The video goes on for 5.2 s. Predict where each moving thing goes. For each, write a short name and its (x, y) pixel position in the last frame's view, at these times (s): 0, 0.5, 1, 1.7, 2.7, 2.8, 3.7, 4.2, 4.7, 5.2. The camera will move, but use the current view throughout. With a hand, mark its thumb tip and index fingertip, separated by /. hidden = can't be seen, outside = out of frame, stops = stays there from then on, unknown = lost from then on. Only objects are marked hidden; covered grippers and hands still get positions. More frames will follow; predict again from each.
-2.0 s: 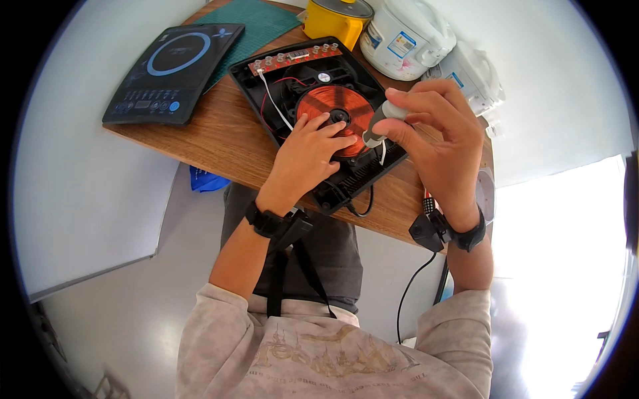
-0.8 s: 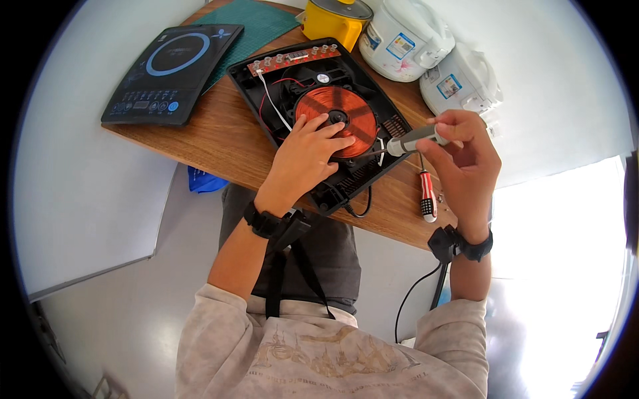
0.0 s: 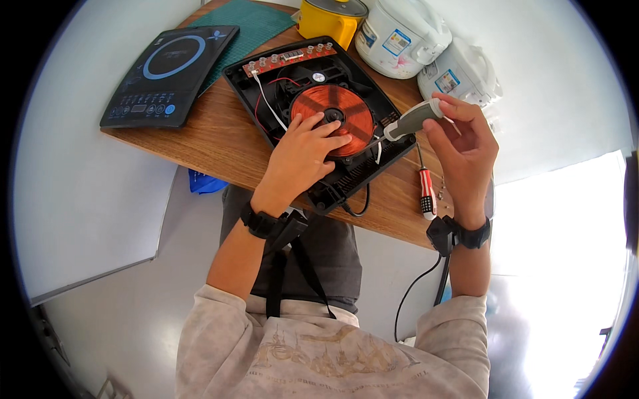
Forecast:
grey and white handled screwdriver: (400, 128) (396, 126) (391, 123) (396, 139) (415, 204) (423, 200) (400, 208) (400, 201) (400, 187) (393, 208)
right hand: (425, 125)/(438, 109) (408, 122)/(431, 106) (395, 123)/(427, 108) (397, 133)/(421, 112) (420, 209)/(422, 196) (427, 207)/(429, 195) (405, 215)/(407, 206) (407, 208)/(408, 201) (407, 191)/(414, 192) (393, 216)/(397, 208)

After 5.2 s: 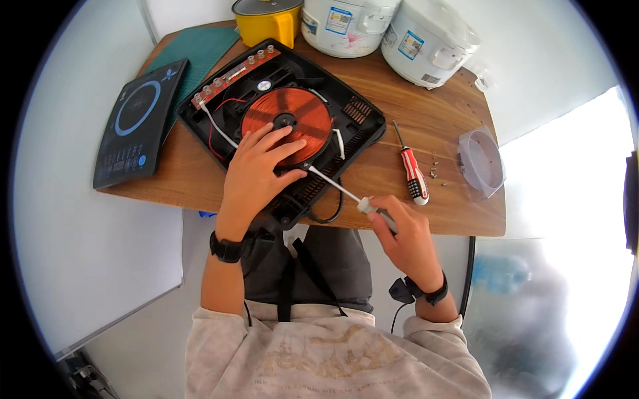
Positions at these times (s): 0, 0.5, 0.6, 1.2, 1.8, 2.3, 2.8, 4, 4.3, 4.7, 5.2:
grey and white handled screwdriver: (367, 205) (353, 210) (356, 209) (372, 206) (369, 188) (365, 176) (347, 116) (310, 106) (309, 123) (316, 142) (326, 149)
left hand: (298, 173)/(299, 141) (282, 181)/(293, 147) (284, 180)/(293, 146) (296, 170)/(302, 149) (293, 171)/(303, 151) (290, 174)/(304, 153) (287, 175)/(297, 154) (286, 173)/(290, 157) (288, 174)/(287, 157) (287, 170)/(283, 154) (290, 173)/(289, 154)
right hand: (370, 214)/(373, 205) (358, 222)/(357, 209) (362, 221)/(362, 209) (378, 215)/(391, 204) (376, 191)/(391, 187) (369, 182)/(389, 168) (332, 121)/(341, 76) (283, 111)/(305, 86) (285, 127)/(304, 97) (295, 142)/(299, 120) (294, 151)/(307, 132)

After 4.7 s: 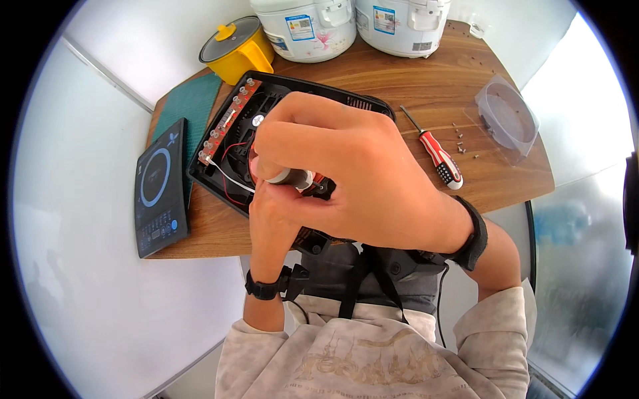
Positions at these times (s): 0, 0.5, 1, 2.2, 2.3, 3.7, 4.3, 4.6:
grey and white handled screwdriver: (299, 179) (311, 182) (302, 151) (289, 178) (293, 175) (359, 162) (359, 160) (355, 158)
left hand: (308, 194)/(299, 180) (312, 197)/(305, 178) (308, 201)/(306, 181) (313, 199)/(305, 184) (313, 198)/(306, 182) (313, 197)/(313, 172) stops
right hand: (280, 185)/(270, 165) (282, 193)/(282, 174) (295, 169)/(299, 140) (277, 198)/(264, 169) (282, 193)/(266, 162) (373, 161)/(374, 142) (374, 157)/(372, 140) (374, 156)/(368, 139)

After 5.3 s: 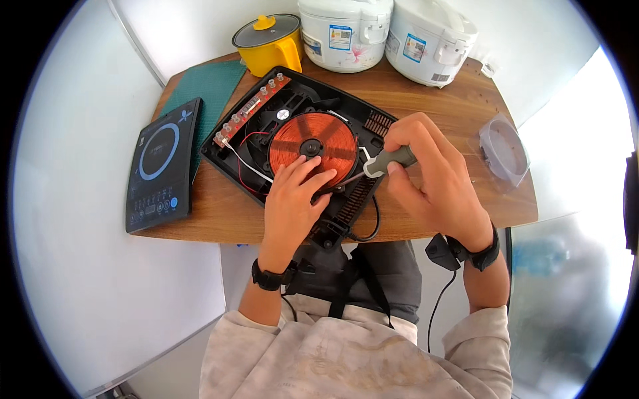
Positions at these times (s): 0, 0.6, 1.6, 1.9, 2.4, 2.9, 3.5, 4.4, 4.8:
grey and white handled screwdriver: (379, 165) (390, 161) (382, 157) (387, 144) (389, 144) (387, 148) (383, 150) (390, 150) (390, 155)
left hand: (325, 195)/(330, 172) (324, 196)/(331, 173) (324, 195)/(331, 170) (324, 195)/(331, 171) (323, 196)/(331, 171) (324, 196)/(332, 171) (317, 202)/(327, 175) (316, 192)/(365, 158) (332, 178)/(357, 142)
right hand: (398, 167)/(395, 146) (413, 158)/(410, 140) (397, 149)/(396, 134) (397, 128)/(400, 113) (406, 128)/(406, 114) (403, 133)/(402, 117) (396, 138)/(398, 123) (406, 149)/(409, 127) (409, 151)/(410, 133)

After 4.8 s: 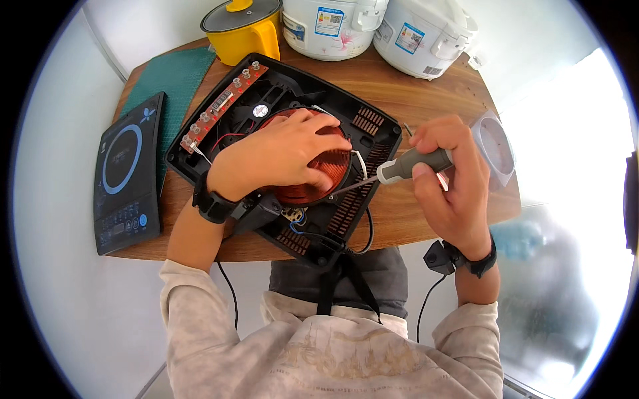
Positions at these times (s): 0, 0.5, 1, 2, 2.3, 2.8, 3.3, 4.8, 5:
grey and white handled screwdriver: (395, 171) (395, 170) (397, 167) (393, 160) (388, 151) (384, 159) (367, 145) stops
left hand: (316, 183)/(344, 141) (280, 121)/(259, 109) (255, 125)/(240, 129) (283, 155)/(272, 153) (311, 207)/(306, 198) (316, 203)/(324, 176) (320, 189)/(328, 158) (298, 156)/(289, 149) (298, 159)/(291, 149)
right hand: (415, 166)/(422, 148) (415, 164)/(421, 147) (418, 161)/(424, 145) (389, 161)/(408, 129) (382, 151)/(399, 117) (367, 169)/(393, 123) (352, 156)/(366, 109) (345, 155)/(363, 108) (346, 155)/(363, 108)

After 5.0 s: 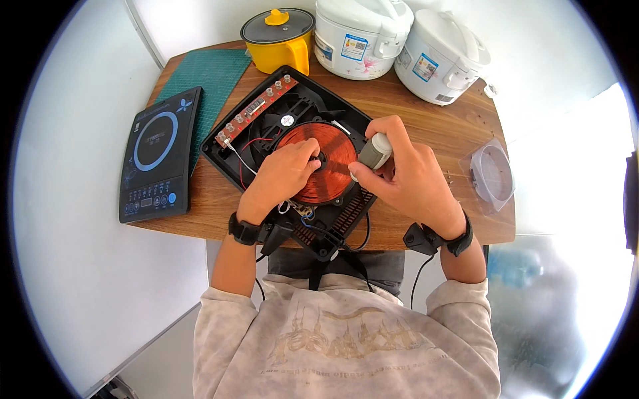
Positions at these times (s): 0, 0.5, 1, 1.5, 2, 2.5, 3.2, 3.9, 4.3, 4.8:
grey and white handled screwdriver: (366, 162) (368, 162) (369, 161) (373, 163) (374, 162) (375, 164) (380, 165) (381, 165) stops
right hand: (352, 169)/(370, 135) (354, 169)/(371, 135) (353, 168)/(371, 134) (359, 169)/(378, 137) (360, 167)/(379, 136) (362, 164)/(383, 136) (367, 165)/(389, 139) (371, 162)/(396, 139) stops

